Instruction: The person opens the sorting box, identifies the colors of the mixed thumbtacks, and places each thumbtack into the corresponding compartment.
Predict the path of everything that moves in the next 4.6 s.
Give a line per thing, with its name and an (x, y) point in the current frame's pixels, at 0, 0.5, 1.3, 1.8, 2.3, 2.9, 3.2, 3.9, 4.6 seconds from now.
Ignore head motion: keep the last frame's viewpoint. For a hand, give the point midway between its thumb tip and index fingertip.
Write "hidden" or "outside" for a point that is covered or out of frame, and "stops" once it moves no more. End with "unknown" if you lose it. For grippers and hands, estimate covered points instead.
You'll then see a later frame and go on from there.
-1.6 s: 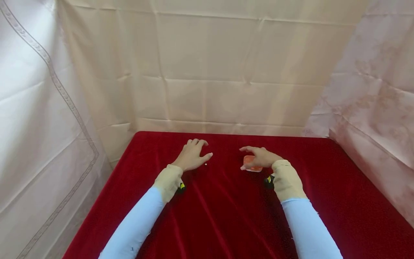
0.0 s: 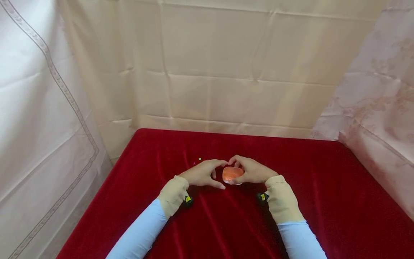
left hand: (227, 175) (228, 176) (228, 175) (228, 176) (206, 163) (196, 163) (196, 164) (194, 167) (193, 169)
right hand: (231, 174) (230, 181) (238, 164) (238, 164) (239, 163) (240, 164) stops

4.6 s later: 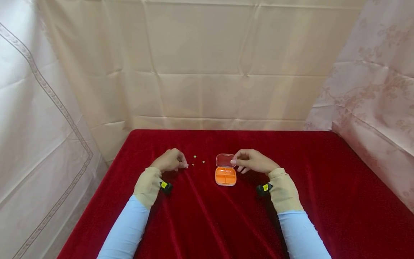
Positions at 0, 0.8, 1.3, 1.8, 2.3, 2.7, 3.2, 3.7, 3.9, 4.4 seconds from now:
pink thumbtack: hidden hidden hidden (186, 166) (190, 159) (198, 154) (196, 152) (198, 154) (201, 156) (203, 157)
left hand: (187, 167) (188, 167) (188, 167) (185, 167) (191, 162) (199, 155) (197, 153) (199, 155) (202, 158) (204, 160)
right hand: (233, 163) (233, 163) (234, 163) (234, 163) (234, 163) (234, 164) (235, 163) (236, 165) (236, 168) (236, 171)

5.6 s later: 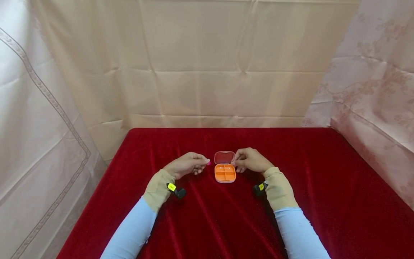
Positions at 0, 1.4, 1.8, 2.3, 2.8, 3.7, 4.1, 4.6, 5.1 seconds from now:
pink thumbtack: (208, 162) (212, 162) (212, 160) (212, 160) (213, 160) (215, 160) (216, 160) (217, 162) (217, 164)
left hand: (209, 164) (212, 165) (214, 162) (213, 161) (214, 162) (216, 161) (217, 162) (217, 164) (218, 166)

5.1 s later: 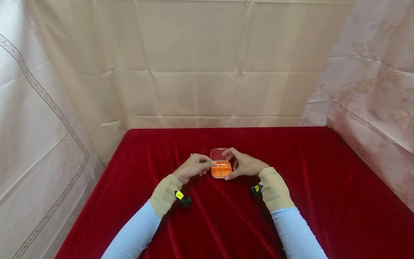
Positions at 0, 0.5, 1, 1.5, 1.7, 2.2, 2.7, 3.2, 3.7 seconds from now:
pink thumbtack: (214, 163) (214, 164) (214, 165) (215, 166) (215, 166) (216, 168) (217, 171) (218, 173) hidden
left hand: (215, 165) (215, 166) (215, 167) (216, 168) (216, 168) (217, 169) (218, 172) (218, 174) (209, 153)

